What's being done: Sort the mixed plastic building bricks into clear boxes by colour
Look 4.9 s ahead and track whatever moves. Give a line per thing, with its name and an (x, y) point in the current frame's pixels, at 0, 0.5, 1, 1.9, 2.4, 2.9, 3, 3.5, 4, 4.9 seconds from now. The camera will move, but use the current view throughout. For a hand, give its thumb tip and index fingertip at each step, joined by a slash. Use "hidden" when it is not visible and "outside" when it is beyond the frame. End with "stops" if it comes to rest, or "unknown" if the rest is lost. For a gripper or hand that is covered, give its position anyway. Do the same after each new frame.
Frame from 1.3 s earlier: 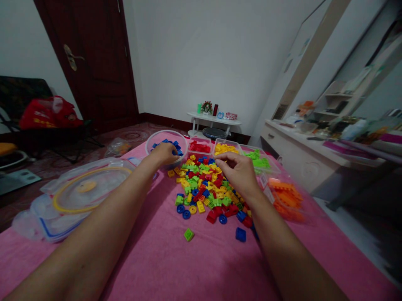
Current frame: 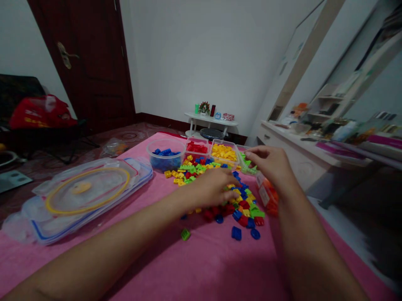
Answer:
pile of mixed coloured bricks: (212, 188) (207, 186) (210, 192) (204, 192) stops
handful of green bricks: hidden hidden hidden hidden hidden (209, 163) (208, 161) (212, 166) (214, 165) (261, 151)
left hand: (236, 195)/(238, 188) (260, 229)/(255, 218) (224, 184)/(222, 180) (190, 171)/(194, 167) (187, 170)/(193, 167) (203, 165)/(205, 162) (206, 162)/(206, 159) (215, 162)/(209, 159) (212, 165)/(211, 161) (205, 154)/(206, 151)
right hand: (245, 154)/(244, 155) (241, 151)/(239, 152) (229, 164)/(226, 165) (212, 179)/(205, 172) (210, 181)/(210, 174) (212, 166)/(214, 162) (212, 166)/(213, 162) (213, 167)/(212, 160) (211, 169)/(208, 158) (256, 149)/(264, 144)

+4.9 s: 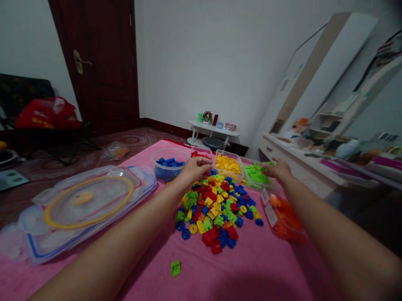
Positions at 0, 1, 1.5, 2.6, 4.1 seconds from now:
handful of yellow bricks: hidden (227, 181) (220, 185) (224, 169) (208, 167)
left hand: (212, 167)/(213, 164) (223, 200)/(220, 195) (210, 220)/(216, 208) (218, 164)/(222, 175) unknown
right hand: (262, 163)/(270, 158) (225, 183)/(226, 182) (224, 200)/(216, 194) (225, 169)/(225, 165) (211, 179)/(209, 177)

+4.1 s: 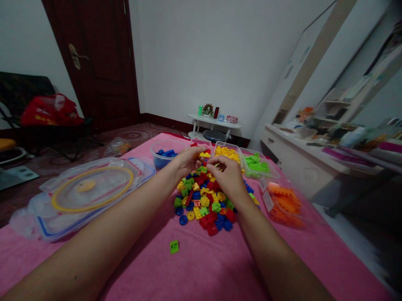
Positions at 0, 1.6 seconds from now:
handful of yellow bricks: (205, 156) (230, 150)
right hand: (207, 167)/(206, 165) (247, 153)/(243, 152)

